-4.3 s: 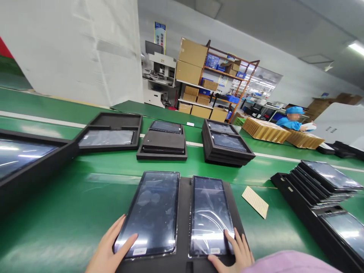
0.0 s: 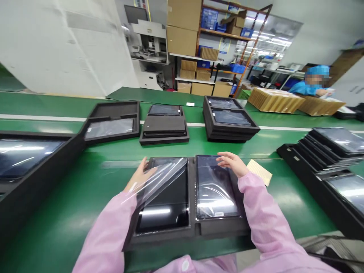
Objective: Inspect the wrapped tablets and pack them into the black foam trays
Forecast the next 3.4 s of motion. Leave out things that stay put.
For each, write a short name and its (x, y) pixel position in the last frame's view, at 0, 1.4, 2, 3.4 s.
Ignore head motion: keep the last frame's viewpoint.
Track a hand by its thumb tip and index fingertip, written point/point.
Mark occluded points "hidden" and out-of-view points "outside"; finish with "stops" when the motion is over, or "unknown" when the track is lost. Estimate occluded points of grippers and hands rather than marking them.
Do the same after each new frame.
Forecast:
right hand: (217, 157)/(215, 156) (242, 209)/(236, 194) (256, 201)/(251, 194) (222, 227)/(209, 237)

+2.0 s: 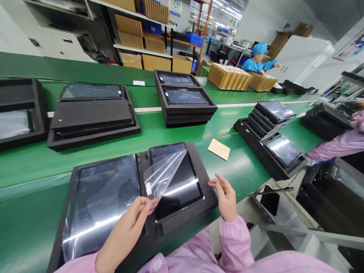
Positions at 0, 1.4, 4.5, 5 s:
film-wrapped black tablet: (175, 178) (175, 178) (134, 208) (121, 206)
left hand: (151, 202)/(152, 210) (162, 205)/(151, 185) unknown
right hand: (215, 181)/(211, 175) (178, 227)/(165, 245) (142, 164)/(146, 172) (133, 166)/(142, 169)

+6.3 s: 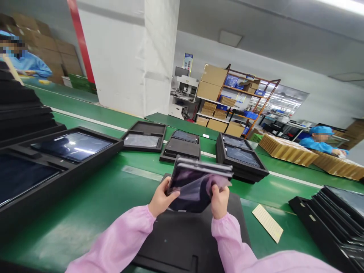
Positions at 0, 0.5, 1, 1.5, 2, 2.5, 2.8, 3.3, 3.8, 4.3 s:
film-wrapped black tablet: (200, 180) (215, 197) (240, 174) (244, 163) (263, 165) (263, 166) (264, 170) (252, 170) (244, 168) (238, 175)
film-wrapped black tablet: (197, 189) (198, 202) (207, 187) (211, 193) (214, 204) (211, 207) (211, 207) (213, 195) (212, 195) (214, 209)
left hand: (181, 191)/(175, 186) (174, 179)/(179, 180) (206, 150)/(213, 164) (212, 150)/(214, 166) (218, 158)/(220, 173) (220, 158)/(221, 176) (220, 159)/(222, 176) (216, 155)/(219, 167) (216, 155)/(218, 167) (220, 165)/(225, 178)
right hand: (209, 179)/(204, 183) (218, 204)/(210, 195) (209, 222)/(209, 185) (217, 215)/(216, 193) (219, 218)/(219, 193) (221, 215)/(218, 193) (223, 214)/(218, 191) (216, 218)/(218, 184) (213, 232)/(215, 183) (214, 219)/(216, 192)

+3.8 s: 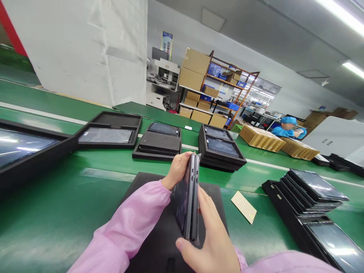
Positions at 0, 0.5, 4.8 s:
film-wrapped black tablet: (195, 197) (199, 213) (192, 208)
film-wrapped black tablet: (187, 197) (188, 214) (185, 202)
left hand: (190, 151)/(196, 163) (194, 162)/(202, 175) unknown
right hand: (187, 239)/(189, 183) (188, 224)/(191, 193) (179, 231)/(184, 190)

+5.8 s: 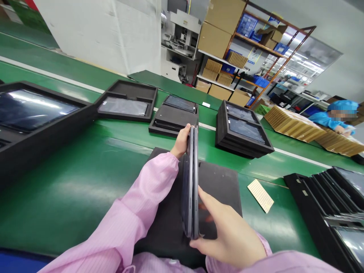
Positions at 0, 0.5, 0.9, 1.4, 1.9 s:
film-wrapped black tablet: (196, 183) (197, 184) (200, 190) (201, 198) (202, 203)
film-wrapped black tablet: (189, 183) (191, 184) (192, 191) (193, 197) (193, 203)
right hand: (198, 244)/(190, 182) (204, 244)/(190, 184) (207, 238)/(195, 192) (202, 232)/(195, 190) (196, 230)/(194, 180)

